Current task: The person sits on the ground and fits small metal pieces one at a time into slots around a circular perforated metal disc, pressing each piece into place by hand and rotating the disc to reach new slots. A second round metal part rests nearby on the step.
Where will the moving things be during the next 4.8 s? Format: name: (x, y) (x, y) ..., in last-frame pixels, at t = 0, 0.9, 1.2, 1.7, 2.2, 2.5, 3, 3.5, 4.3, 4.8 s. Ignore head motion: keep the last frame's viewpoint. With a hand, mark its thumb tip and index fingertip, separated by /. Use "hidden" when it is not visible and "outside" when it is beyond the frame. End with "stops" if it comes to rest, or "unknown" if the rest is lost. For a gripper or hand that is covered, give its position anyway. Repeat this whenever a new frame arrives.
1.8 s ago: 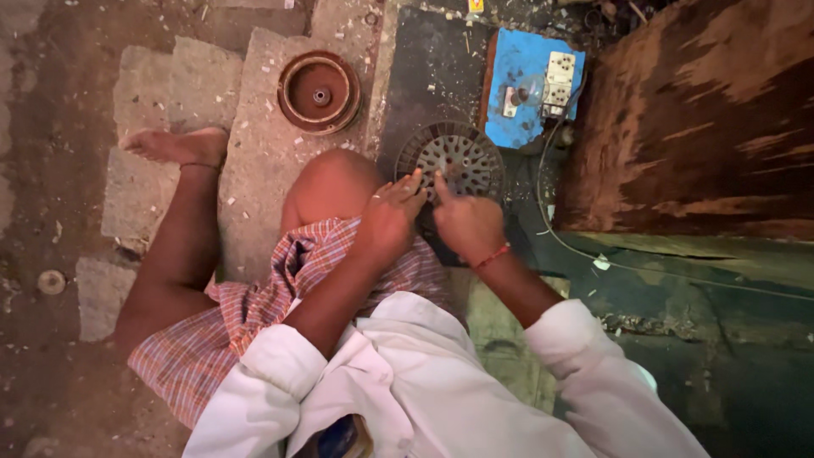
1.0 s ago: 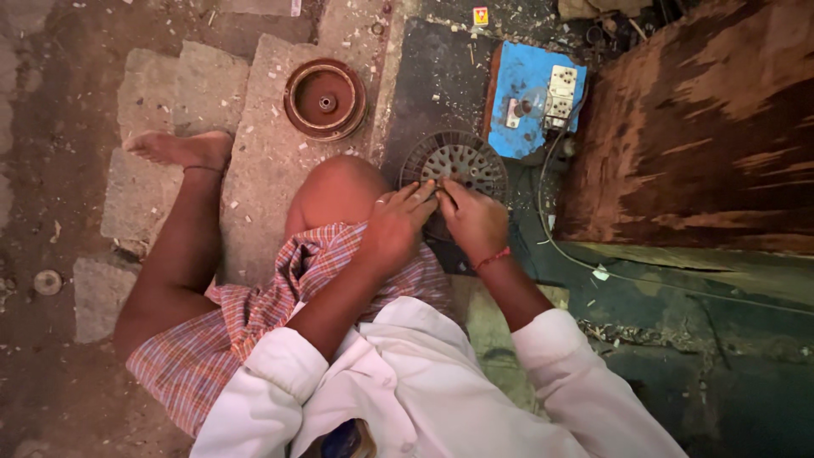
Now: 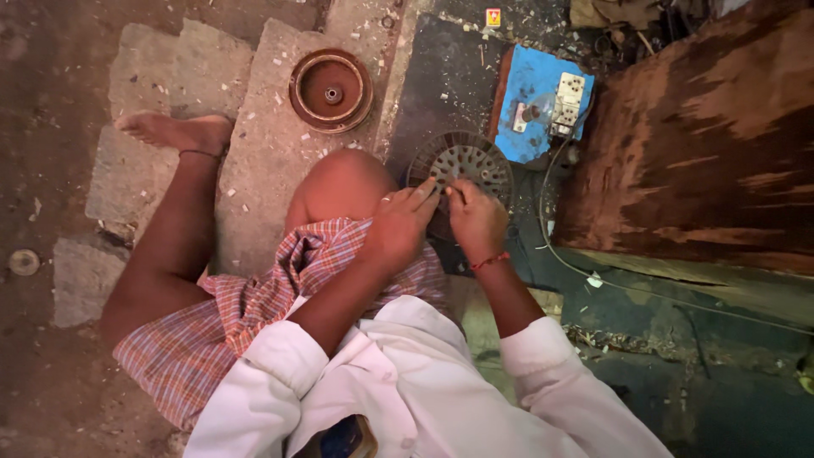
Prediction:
right hand: (449, 188)/(453, 185) (443, 206)/(441, 185) (445, 208)/(442, 182) (450, 208)/(446, 186) (447, 211)/(442, 188) (450, 209)/(445, 185) (449, 208)/(442, 187) (448, 211)/(443, 186) (455, 217)/(452, 196) (449, 219)/(448, 192)

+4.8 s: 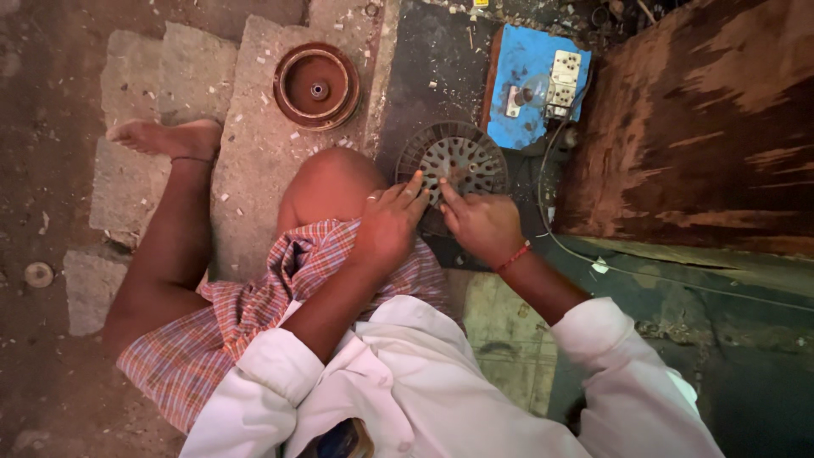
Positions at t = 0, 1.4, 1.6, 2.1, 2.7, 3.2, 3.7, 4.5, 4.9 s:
right hand: (443, 211)/(441, 184) (438, 191)/(427, 167) (436, 190)/(426, 165) (438, 196)/(428, 168) (434, 194)/(426, 164) (443, 197)/(429, 168) (438, 198)/(424, 171) (439, 198)/(427, 171) (442, 196)/(432, 171)

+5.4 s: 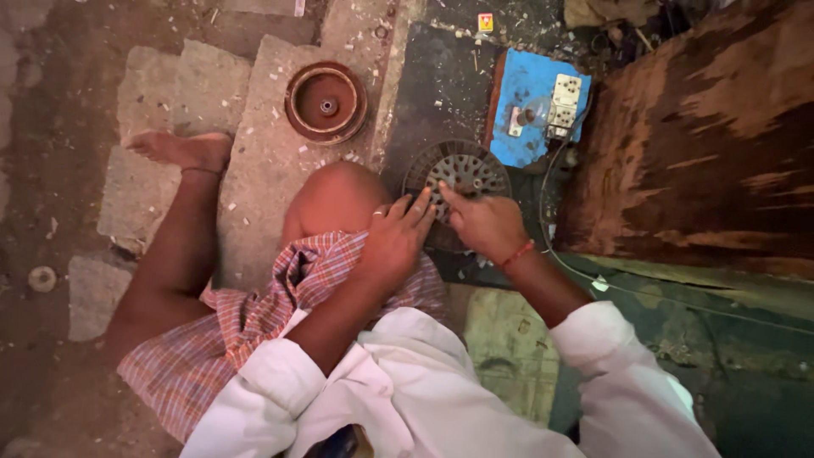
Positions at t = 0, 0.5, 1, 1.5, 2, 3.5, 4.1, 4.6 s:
left hand: (419, 233)/(430, 204) (418, 233)/(429, 202) (418, 232)/(431, 204) (413, 233)/(431, 207) (414, 230)/(432, 208) (455, 204)/(456, 187) (449, 207)/(446, 190) (444, 210)/(440, 193)
right hand: (444, 210)/(434, 186) (438, 206)/(430, 181) (448, 208)/(437, 186) (451, 203)/(449, 190) (449, 198)/(451, 192) (464, 211)/(462, 185) (466, 218)/(459, 190) (462, 211)/(453, 179)

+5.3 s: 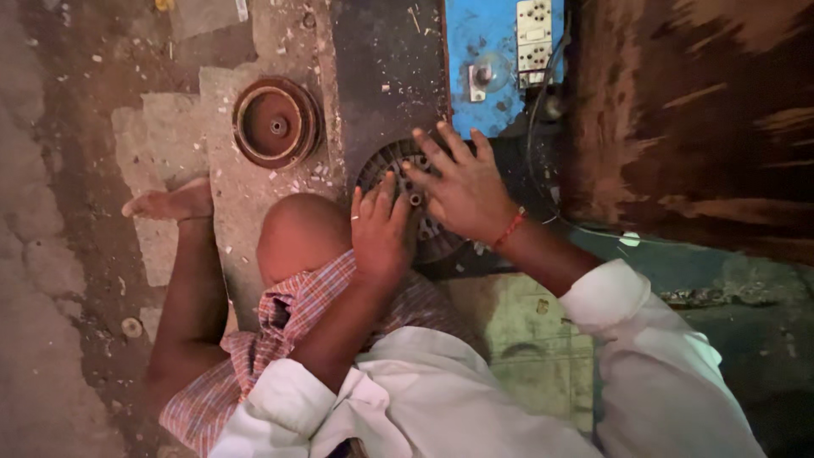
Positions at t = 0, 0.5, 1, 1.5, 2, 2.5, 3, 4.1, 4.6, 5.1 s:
right hand: (433, 203)/(411, 170) (434, 200)/(414, 171) (430, 199)/(420, 161) (427, 195)/(410, 169) (438, 206)/(424, 183) (433, 210)/(426, 178) (432, 211)/(416, 183) (433, 223)/(422, 192) (431, 212)/(418, 180) (427, 205)/(420, 169)

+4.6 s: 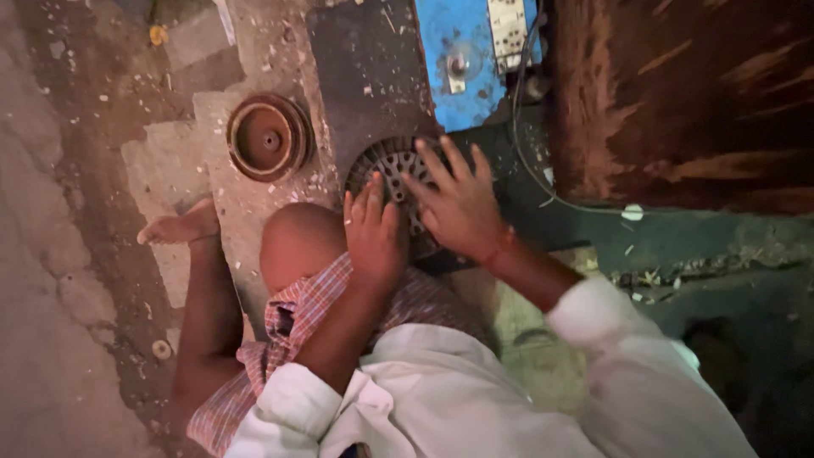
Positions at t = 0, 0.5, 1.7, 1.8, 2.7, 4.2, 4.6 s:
round perforated slotted metal disc: (399, 195) (402, 192) (409, 190) stops
left hand: (400, 216)/(393, 203) (404, 213)/(397, 201) (409, 217)/(403, 204) (407, 215)/(402, 199) (409, 209)/(403, 188) stops
right hand: (422, 207)/(406, 176) (418, 200)/(407, 165) (423, 182)/(408, 148) (420, 175)/(406, 143) (421, 156)/(420, 147) (420, 185)/(407, 156) (408, 154)/(409, 144)

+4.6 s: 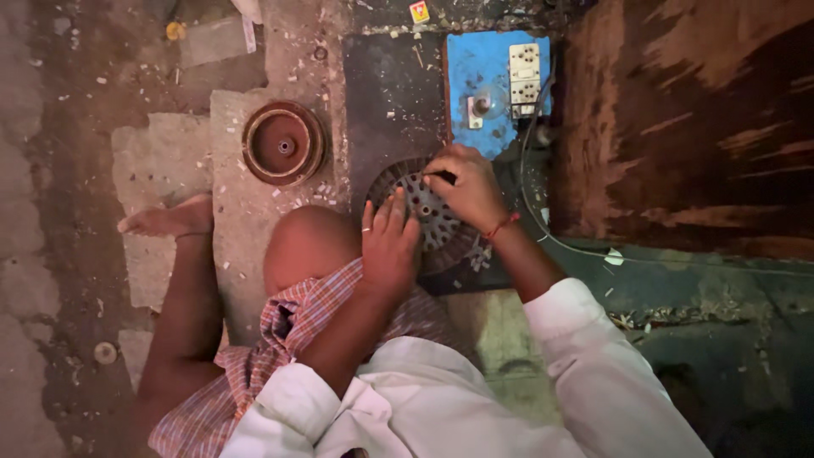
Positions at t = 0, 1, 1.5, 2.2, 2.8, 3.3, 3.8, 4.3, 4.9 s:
round perforated slotted metal disc: (424, 214) (427, 212) (427, 210) (405, 185) (405, 185) (405, 185) (405, 185) (405, 185) (413, 193)
small thin metal strip: (424, 173) (422, 163) (448, 158) (438, 208) hidden hidden hidden (457, 232) (428, 195)
left hand: (415, 233)/(414, 214) (419, 231)/(415, 217) (418, 228)/(416, 215) (428, 222)/(427, 208) (428, 199)/(427, 188) unknown
right hand: (426, 181)/(428, 172) (436, 168)/(427, 158) (459, 154)/(454, 152) (456, 203)/(447, 201) (438, 187)/(437, 177) unknown

